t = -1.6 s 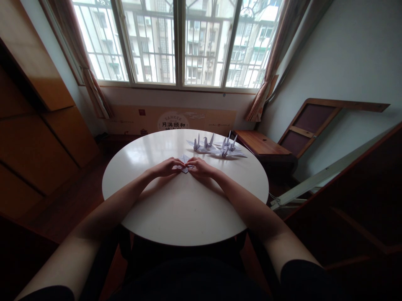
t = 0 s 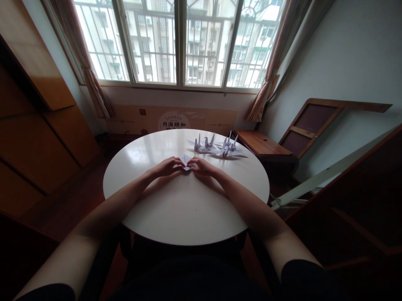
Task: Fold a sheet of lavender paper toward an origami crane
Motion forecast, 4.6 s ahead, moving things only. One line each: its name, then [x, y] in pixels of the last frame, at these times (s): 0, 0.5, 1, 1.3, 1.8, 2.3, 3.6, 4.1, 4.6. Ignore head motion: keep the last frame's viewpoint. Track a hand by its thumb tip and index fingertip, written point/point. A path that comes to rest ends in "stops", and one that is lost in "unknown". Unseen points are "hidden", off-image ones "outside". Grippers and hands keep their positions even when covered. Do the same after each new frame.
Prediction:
left hand: [184, 169]/[186, 168] [184, 171]/[186, 167] [183, 167]/[187, 158] [183, 167]/[186, 162] [179, 166]/[184, 168] [175, 167]/[180, 170] [177, 166]/[177, 172] [177, 166]/[178, 170] [179, 167]/[184, 166]

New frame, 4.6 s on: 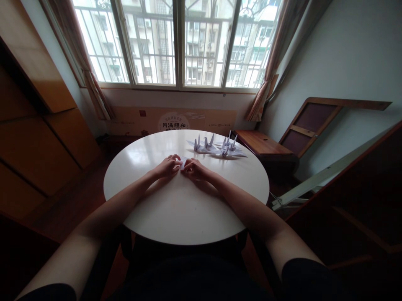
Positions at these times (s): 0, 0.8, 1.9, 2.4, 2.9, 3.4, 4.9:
left hand: [179, 168]/[184, 166] [181, 165]/[185, 157] [179, 169]/[181, 171] [181, 167]/[181, 167] stops
right hand: [186, 172]/[183, 174] [188, 169]/[184, 163] [194, 164]/[191, 165] [193, 165]/[189, 165] [190, 169]/[187, 162] [189, 165]/[189, 163] [189, 166]/[188, 167]

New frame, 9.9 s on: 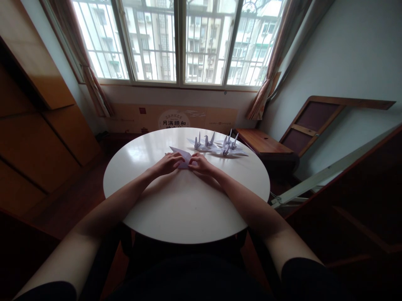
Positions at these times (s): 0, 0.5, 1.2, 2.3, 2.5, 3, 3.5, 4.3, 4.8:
lavender origami paper: [183, 158] [182, 162] [181, 161] [184, 163] [184, 163] [184, 163] [183, 160] [181, 164] [182, 167]
left hand: [180, 163]/[185, 163] [180, 165]/[185, 164] [178, 163]/[176, 164] [183, 167]/[182, 159] [182, 166]/[185, 161] [182, 168]/[186, 161] [180, 171]/[185, 151] [180, 163]/[177, 149] [184, 174]/[187, 166]
right hand: [189, 167]/[188, 165] [190, 166]/[186, 161] [191, 164]/[190, 165] [194, 164]/[195, 166] [192, 165]/[192, 162] [192, 163]/[188, 164] [197, 153]/[193, 153] [192, 157]/[189, 154] [191, 165]/[187, 164]

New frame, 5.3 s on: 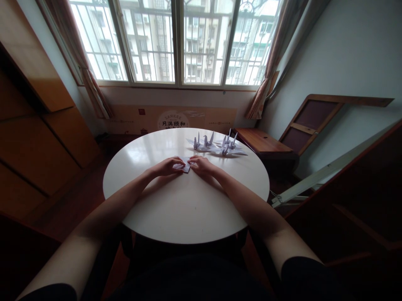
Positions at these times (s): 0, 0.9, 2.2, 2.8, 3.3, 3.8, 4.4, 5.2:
lavender origami paper: [184, 167] [185, 163] [183, 163] [184, 164] [185, 162] [186, 161] stops
left hand: [183, 172]/[186, 167] [184, 168]/[184, 169] [175, 171]/[174, 171] [182, 168]/[178, 170] [179, 169]/[179, 166] [182, 170]/[183, 169] [179, 169]/[181, 170] [179, 166]/[186, 166]
right hand: [191, 166]/[187, 163] [188, 169]/[186, 169] [190, 167]/[189, 168] [189, 163]/[191, 166] [190, 162]/[193, 164] [191, 161]/[196, 162] [189, 166]/[190, 169] [185, 167]/[191, 169]

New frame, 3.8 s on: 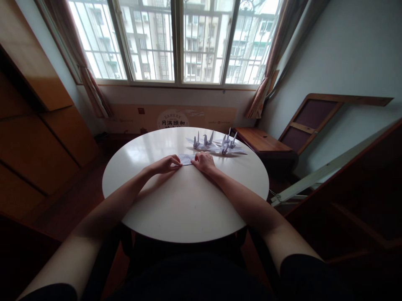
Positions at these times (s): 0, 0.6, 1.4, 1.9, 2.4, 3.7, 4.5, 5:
lavender origami paper: [185, 160] [185, 160] [186, 158] [187, 170] [187, 171] stops
left hand: [182, 169]/[183, 168] [179, 168]/[180, 169] [179, 165]/[186, 165] [181, 167]/[183, 169] [182, 169]/[182, 169] [181, 169]/[186, 159] [183, 170]/[185, 164] [181, 170]/[186, 158]
right hand: [191, 160]/[195, 161] [188, 165]/[189, 168] [185, 166]/[190, 168] [193, 159]/[191, 155] [193, 160]/[191, 156] [185, 168]/[188, 172] [186, 167]/[191, 171] [187, 171]/[190, 169]

